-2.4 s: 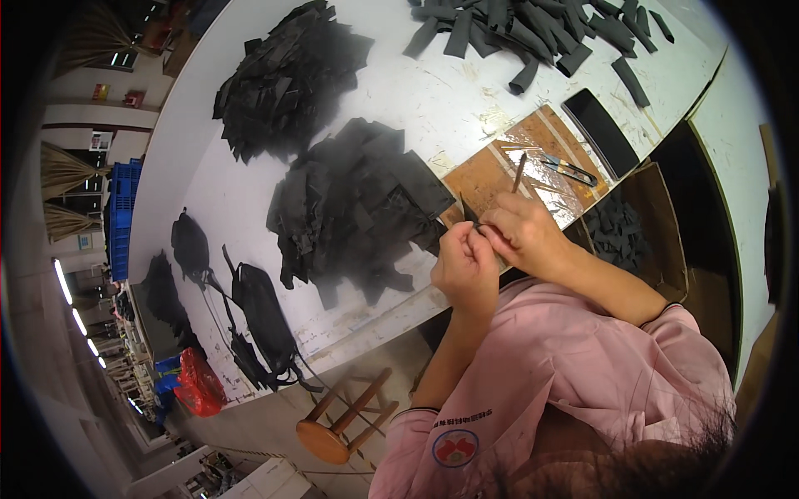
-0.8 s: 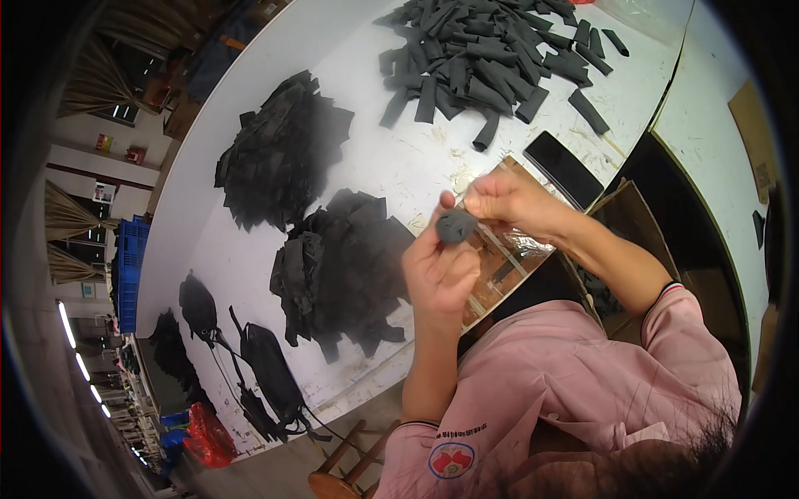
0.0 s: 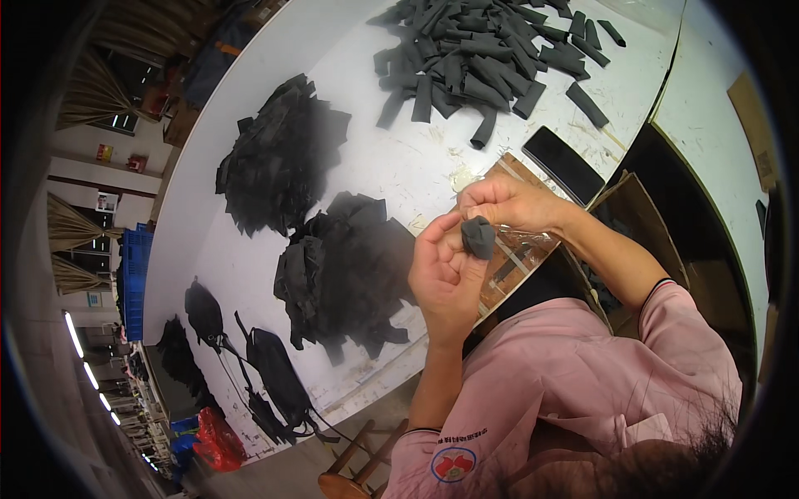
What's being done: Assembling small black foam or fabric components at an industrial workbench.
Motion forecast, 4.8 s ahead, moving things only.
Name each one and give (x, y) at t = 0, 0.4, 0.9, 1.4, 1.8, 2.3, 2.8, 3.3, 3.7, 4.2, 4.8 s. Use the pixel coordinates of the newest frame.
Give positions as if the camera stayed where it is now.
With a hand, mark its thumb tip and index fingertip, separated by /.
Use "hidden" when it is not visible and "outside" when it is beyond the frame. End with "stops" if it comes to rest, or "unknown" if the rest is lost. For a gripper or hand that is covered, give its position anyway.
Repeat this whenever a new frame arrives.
black fabric sleeve: (478, 237) (472, 228) (464, 233) (480, 219) (473, 229) (478, 225) (457, 226) (457, 235) (472, 227) (462, 235) (470, 213)
left hand: (486, 245)/(454, 213) (457, 235)/(449, 217) (459, 237)/(459, 230) (488, 226)/(490, 221) (470, 228)/(473, 221) (484, 226)/(478, 217) (428, 232)/(430, 219) (444, 234)/(435, 218) (457, 227)/(453, 219) (452, 232)/(447, 227) (438, 227)/(438, 230)
right hand: (467, 215)/(475, 229) (466, 207)/(478, 217) (477, 241)/(488, 229) (478, 241)/(486, 233) (479, 244)/(484, 237) (482, 247)/(489, 242) (477, 245)/(481, 230) (476, 247)/(495, 239) (475, 246)/(491, 237) (475, 247)/(491, 236) (478, 238)/(501, 237)

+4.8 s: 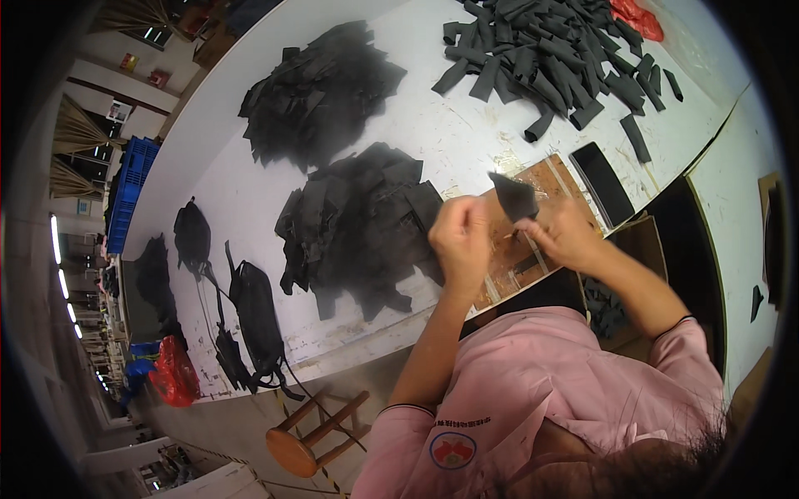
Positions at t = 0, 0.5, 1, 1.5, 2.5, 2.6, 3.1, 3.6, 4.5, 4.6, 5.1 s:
black fabric sleeve: hidden (430, 216) (462, 250) (465, 253) (462, 254) (462, 255) (446, 237) (454, 259) (481, 265) (491, 266) (540, 291)
thin dark brown stick: hidden (518, 219) (525, 211) (527, 210) (530, 211) (529, 211) (526, 212) (518, 219) (521, 212) (521, 210) (532, 208)
left hand: (478, 203)/(476, 206) (416, 224)/(414, 224) (435, 248)/(440, 245) (442, 255)/(447, 255) (437, 257)/(444, 259) (439, 259)/(444, 260) (448, 261)/(446, 259) (443, 266)/(433, 253) (476, 280)/(473, 249) (482, 269)/(477, 250) (515, 270)/(519, 251)
right hand: (518, 224)/(537, 230) (510, 250)/(517, 250) (480, 261)/(481, 252) (491, 262)/(492, 257) (485, 265)/(489, 261) (485, 266)/(488, 261) (459, 271)/(464, 248) (466, 258)/(466, 252) (488, 255)/(489, 267) (497, 256)/(500, 263) (543, 242)/(540, 255)

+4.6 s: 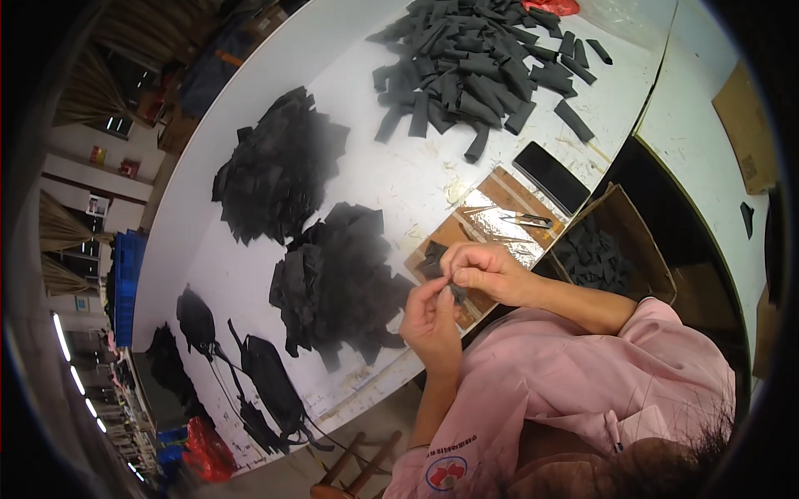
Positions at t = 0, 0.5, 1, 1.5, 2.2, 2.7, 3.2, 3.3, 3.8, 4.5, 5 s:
black fabric sleeve: (454, 288) (488, 300) (441, 224) (473, 236) (467, 230) (446, 245) (456, 235) (451, 241) (455, 238) stops
left hand: (448, 293)/(439, 278) (460, 290)/(461, 272) (425, 227)/(425, 210) (443, 238)/(440, 219) (439, 236)/(436, 214) (431, 243)/(434, 227) (450, 239)/(446, 237) (446, 244)/(444, 242) (445, 246)/(445, 246) (447, 244)/(445, 242) (450, 240)/(451, 233)
right hand: (455, 279)/(461, 284) (478, 259)/(483, 270) (446, 209)/(459, 228) (454, 214)/(466, 231) (452, 208)/(465, 224) (448, 225)/(461, 239) (472, 243)/(476, 226) (470, 246)/(479, 231) (465, 251)/(480, 237) (468, 256)/(466, 241) (465, 252)/(477, 238)

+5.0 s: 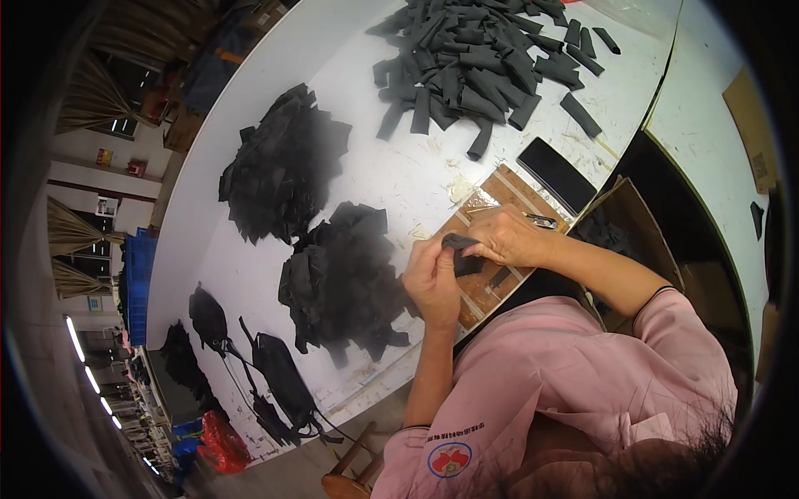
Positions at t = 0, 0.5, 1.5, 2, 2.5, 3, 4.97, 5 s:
black fabric sleeve: (468, 264) (468, 264) (468, 264) (468, 264) (468, 264) (468, 264) (465, 291) (465, 295)
left hand: (450, 244)/(451, 236) (443, 245)/(444, 244) (475, 247)/(469, 233) (474, 242)/(471, 234) (454, 242)/(453, 230) (435, 249)/(431, 235) (457, 286)/(447, 276) (452, 287)/(444, 278)
right hand: (465, 254)/(478, 240) (465, 256)/(473, 245) (465, 258)/(474, 245) (470, 253)/(473, 242) (470, 256)/(482, 242) (469, 259)/(487, 246) (460, 275)/(461, 281) (459, 276)/(459, 282)

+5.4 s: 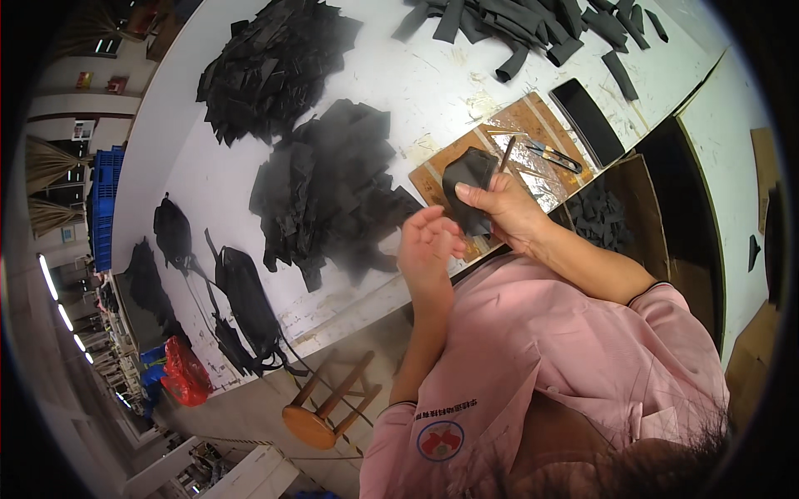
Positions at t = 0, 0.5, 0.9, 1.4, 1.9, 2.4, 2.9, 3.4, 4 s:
black fabric sleeve: (468, 190) (460, 199) (444, 213) (433, 216) (431, 222) (457, 227) (460, 238) (463, 236) (486, 275)
left hand: (441, 226)/(439, 210) (437, 225)/(432, 220) (438, 225)/(433, 221) (439, 224)/(438, 218) (441, 232)/(434, 217) (443, 231)/(440, 226) (424, 225)/(439, 198) (463, 233)/(455, 209) (459, 255)/(471, 225)
right hand: (459, 186)/(456, 195) (458, 187)/(457, 198) (461, 225)/(473, 217) (452, 224)/(454, 219) (451, 218)/(450, 214) (461, 206)/(465, 219) (493, 225)/(494, 226) (477, 240)/(489, 239) (502, 228)/(507, 237)

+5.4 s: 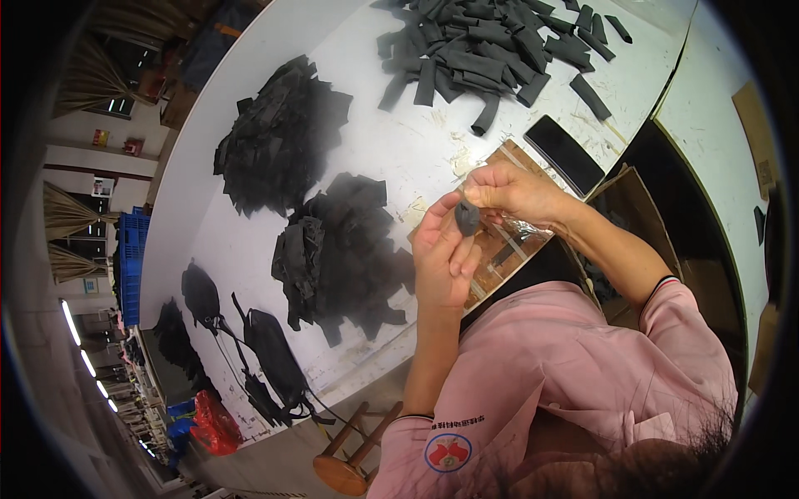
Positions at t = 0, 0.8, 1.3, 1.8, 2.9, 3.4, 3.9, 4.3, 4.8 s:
left hand: (452, 219)/(457, 196) (454, 217)/(447, 212) (445, 216)/(442, 216) (446, 217)/(444, 214) (453, 206)/(456, 186) (450, 209)/(455, 204) (458, 216)/(458, 200) (442, 208)/(444, 197) (469, 216)/(464, 201)
right hand: (463, 191)/(479, 212) (478, 216)/(485, 203) (472, 225)/(490, 213) (479, 227)/(492, 214) (478, 222)/(487, 210) (478, 224)/(498, 221) (484, 227)/(499, 223) (481, 226)/(496, 221) (481, 229)/(491, 224)

